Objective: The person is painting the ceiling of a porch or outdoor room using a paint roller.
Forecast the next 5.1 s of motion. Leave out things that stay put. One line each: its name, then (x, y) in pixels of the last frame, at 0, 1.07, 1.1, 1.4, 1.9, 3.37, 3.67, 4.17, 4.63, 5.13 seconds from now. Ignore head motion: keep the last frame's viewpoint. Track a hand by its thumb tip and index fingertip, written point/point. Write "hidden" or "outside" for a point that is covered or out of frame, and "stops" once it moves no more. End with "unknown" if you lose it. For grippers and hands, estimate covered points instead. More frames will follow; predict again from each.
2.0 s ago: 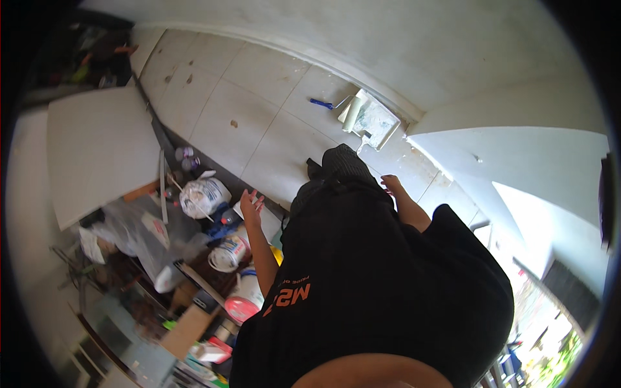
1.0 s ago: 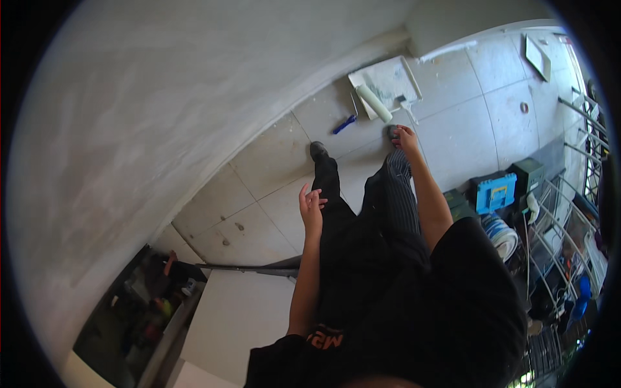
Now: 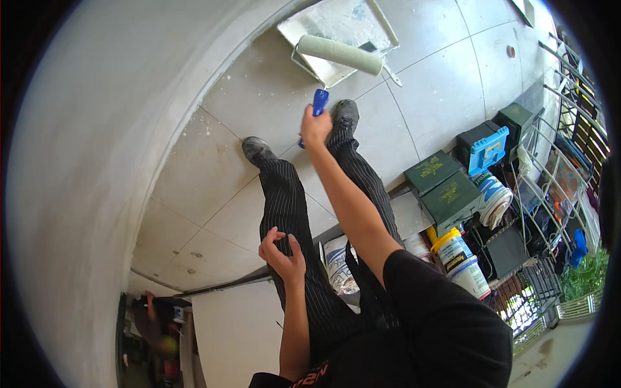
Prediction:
paint roller with blue handle: (339, 54) (320, 40) (318, 41) (317, 47) (314, 45) (307, 56) (324, 44) (354, 40) (348, 52) (388, 64)
left hand: (292, 238)/(277, 230) (286, 237)/(277, 231) (286, 237)/(277, 231) (287, 236)/(277, 229) (287, 234)/(277, 228) (285, 234)/(275, 226) (279, 235)/(269, 228) (275, 228)/(264, 220) (273, 227)/(262, 220) (248, 280)/(235, 278)
right hand: (310, 106)/(314, 112) (350, 46)/(352, 48) (350, 47)/(352, 49) (347, 51)/(352, 53) (342, 43)/(346, 43) (334, 58)/(335, 54) (363, 64)/(372, 66) (368, 93)/(375, 97) (360, 115)/(364, 115) (396, 147)/(400, 142)

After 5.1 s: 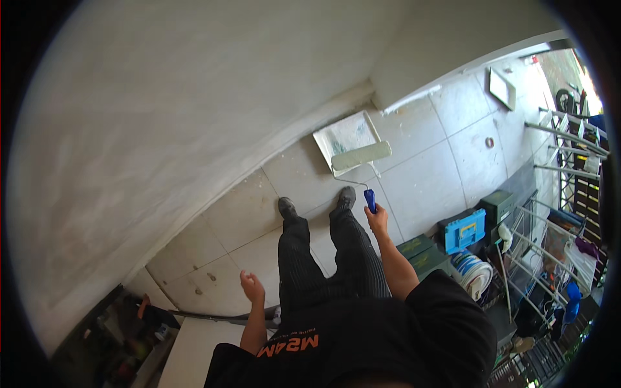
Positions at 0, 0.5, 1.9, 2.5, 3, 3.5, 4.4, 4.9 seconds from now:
paint roller with blue handle: (361, 156) (370, 142) (218, 156) (107, 270) (103, 282) (94, 274) (80, 270) (55, 291)
left hand: (252, 274)/(243, 272) (270, 295)/(267, 288) (285, 311)/(281, 315) (272, 319)/(273, 320) (249, 328)/(253, 326) (217, 331)/(218, 330) (118, 301)/(120, 295) (88, 310)/(88, 303)
right hand: (364, 206)/(369, 205) (380, 194)/(384, 197) (287, 214)/(291, 207) (155, 280)/(157, 269) (139, 293)/(136, 284) (129, 295)/(130, 288) (107, 291)/(112, 291) (87, 307)/(92, 306)

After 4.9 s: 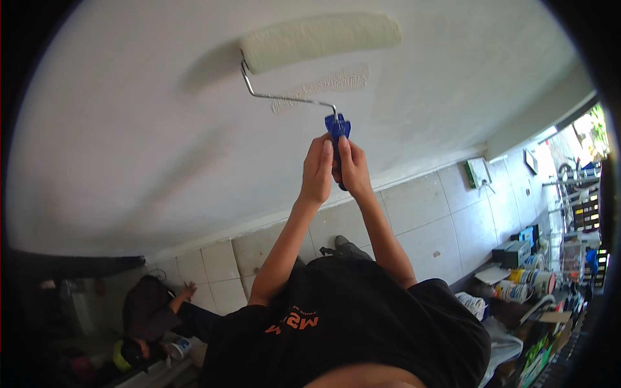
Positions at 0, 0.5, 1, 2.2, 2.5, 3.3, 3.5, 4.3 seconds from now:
paint roller with blue handle: (320, 39) (324, 123) (326, 13) (320, 114) (322, 89) (322, 100) (319, 96) (324, 77)
left hand: (327, 144)/(335, 138) (335, 176)/(337, 184) (335, 105)/(335, 117) (332, 166)/(335, 176) (337, 151)/(341, 160) (291, 137)/(317, 149) (288, 134)/(313, 147) (281, 110)/(309, 118)
right hand: (343, 138)/(333, 152) (341, 188)/(336, 190) (336, 125)/(327, 125) (338, 180)/(334, 184) (345, 167)/(339, 181) (352, 174)/(346, 194) (349, 170)/(346, 192) (348, 151)/(343, 177)

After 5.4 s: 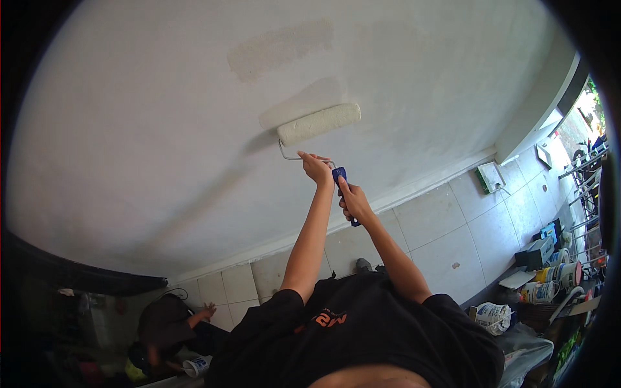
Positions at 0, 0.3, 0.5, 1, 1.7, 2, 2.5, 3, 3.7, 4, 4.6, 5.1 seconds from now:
paint roller with blue handle: (318, 123) (313, 101) (297, 69) (309, 122) (284, 35) (318, 133) (273, 21) (315, 145) (312, 88) (318, 153) (293, 36) (271, 48)
left hand: (298, 151)/(316, 157) (320, 136)/(307, 139) (324, 121)/(313, 120) (328, 158)/(327, 164) (313, 88)/(316, 96) (336, 166)/(336, 172) (289, 69)/(309, 86) (320, 169)/(332, 183) (315, 126)/(330, 143) (324, 177)/(336, 191) (302, 83)/(319, 98) (297, 86)/(317, 88)
right hand: (340, 178)/(341, 197) (336, 165)/(334, 184) (324, 141)/(322, 160) (327, 174)/(322, 180) (316, 112)/(313, 132) (336, 184)/(335, 189) (309, 97)/(310, 126) (334, 191)/(336, 210) (328, 153)/(328, 163) (337, 197)/(340, 214) (328, 117)/(333, 135) (332, 156)/(339, 140)

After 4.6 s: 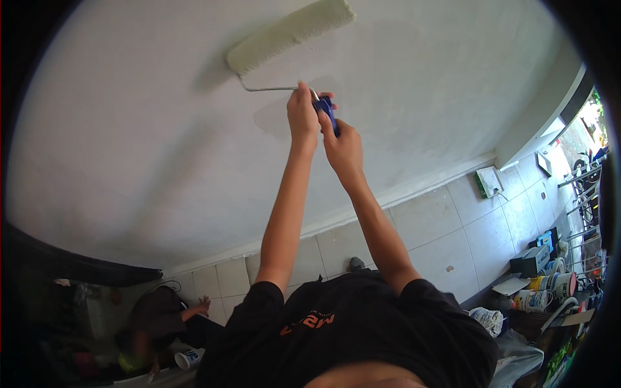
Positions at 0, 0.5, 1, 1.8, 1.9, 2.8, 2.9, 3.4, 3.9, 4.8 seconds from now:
paint roller with blue handle: (289, 34) (266, 46) (294, 96) (308, 101) (305, 90) (272, 33) (279, 47) (298, 96) (288, 76) (299, 118)
left hand: (297, 81)/(314, 98) (291, 85)/(312, 87) (324, 123)/(320, 140) (331, 124)/(326, 141) (331, 115)/(326, 133) (310, 66)/(308, 87) (314, 80)/(310, 101) (328, 124)/(328, 140) (323, 110)/(322, 120) (329, 151)/(330, 161)
right hand: (322, 117)/(328, 135) (325, 156)/(332, 141) (312, 173)/(324, 186) (316, 174)/(330, 185) (316, 167)/(329, 177) (298, 128)/(311, 138) (301, 135)/(314, 146) (322, 170)/(324, 177) (319, 177)/(321, 153) (338, 205)/(334, 187)

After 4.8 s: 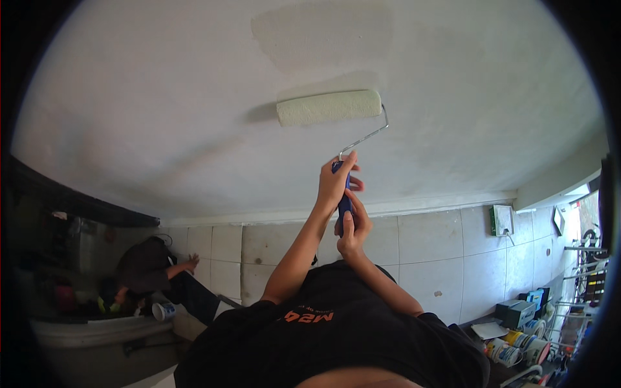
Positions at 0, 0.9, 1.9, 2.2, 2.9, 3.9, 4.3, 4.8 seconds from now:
paint roller with blue handle: (329, 108) (322, 58) (334, 97) (334, 96) (332, 93) (318, 28) (323, 81) (322, 116)
left hand: (353, 152)/(351, 161) (341, 125)/(350, 147) (344, 137)/(343, 159) (342, 137)/(343, 161) (340, 133)/(341, 157) (333, 87)/(335, 114) (334, 129)/(334, 150) (332, 155)/(332, 171)
right hand: (346, 212)/(347, 191) (356, 201)/(356, 183) (332, 251)/(343, 257) (329, 258)/(338, 259) (327, 260)/(332, 259) (329, 228)/(330, 233) (326, 226)/(333, 235) (327, 231)/(330, 240)

